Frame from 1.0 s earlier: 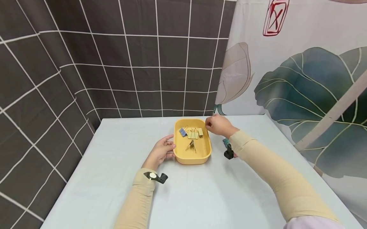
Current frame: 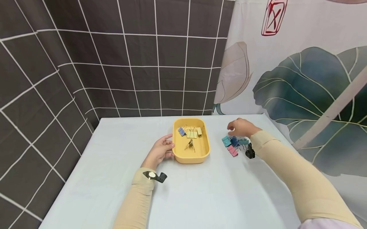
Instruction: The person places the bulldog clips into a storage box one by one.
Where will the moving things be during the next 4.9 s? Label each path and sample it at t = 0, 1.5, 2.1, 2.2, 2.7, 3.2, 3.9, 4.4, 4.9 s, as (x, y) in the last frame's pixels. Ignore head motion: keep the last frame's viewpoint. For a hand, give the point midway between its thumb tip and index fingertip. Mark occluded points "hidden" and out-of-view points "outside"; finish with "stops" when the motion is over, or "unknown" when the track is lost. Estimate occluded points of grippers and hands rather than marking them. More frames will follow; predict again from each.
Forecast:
teal bulldog clip: (227, 141) (226, 139) (226, 136) (226, 136) (224, 133) (218, 131) (206, 130) (197, 133) (195, 136)
right hand: (231, 133) (233, 138) (233, 134) (233, 134) (229, 132) (223, 130) (213, 128) (203, 131) (200, 134)

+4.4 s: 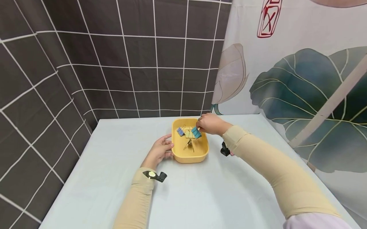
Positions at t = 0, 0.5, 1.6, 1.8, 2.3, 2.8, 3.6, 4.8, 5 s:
teal bulldog clip: (196, 133) (194, 135) (188, 137) (186, 138) (186, 139) (185, 152) stops
right hand: (201, 131) (199, 134) (193, 135) (191, 136) (189, 135) (195, 130) (224, 128) (238, 137) (238, 137)

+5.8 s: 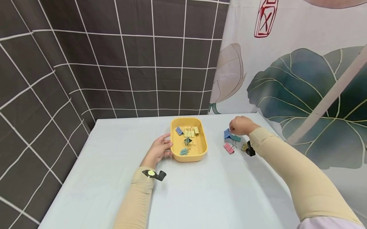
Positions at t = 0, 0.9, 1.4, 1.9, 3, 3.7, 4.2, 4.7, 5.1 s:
large blue bulldog clip: (227, 134) (220, 131) (213, 129) (207, 129) (196, 129) (196, 143) stops
right hand: (234, 132) (227, 129) (219, 127) (214, 126) (202, 127) (199, 127) (214, 124) (230, 126) (235, 130)

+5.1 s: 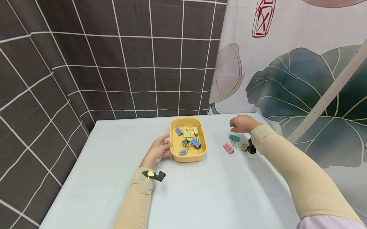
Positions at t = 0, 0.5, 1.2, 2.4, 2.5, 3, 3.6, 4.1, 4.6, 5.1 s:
teal bulldog clip: (235, 138) (235, 138) (234, 138) (232, 130) (230, 130) (222, 127) (209, 126) (203, 126) (197, 133) (192, 135)
right hand: (234, 130) (239, 138) (240, 138) (237, 126) (235, 125) (227, 121) (213, 120) (208, 121) (204, 120) (213, 122)

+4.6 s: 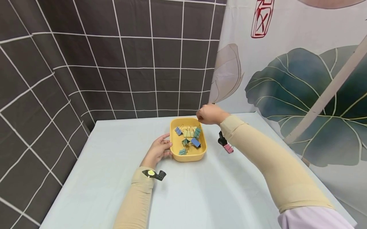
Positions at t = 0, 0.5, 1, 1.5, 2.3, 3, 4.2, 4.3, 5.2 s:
yellow bulldog clip: (244, 147) (244, 147) (244, 147) (244, 147) (244, 147) (245, 147) (245, 140) (243, 139) (226, 131)
right hand: (204, 120) (212, 122) (237, 126) (251, 131) (253, 143) (254, 145) (251, 136) (250, 135) (231, 127)

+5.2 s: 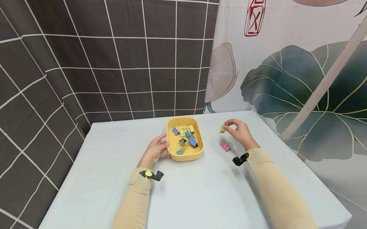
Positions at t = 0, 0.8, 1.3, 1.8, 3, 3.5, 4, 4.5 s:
yellow bulldog clip: (222, 129) (205, 132) (199, 147) stops
right hand: (228, 125) (208, 128) (203, 125) (215, 122) (238, 137) (235, 140) (234, 139) (231, 133)

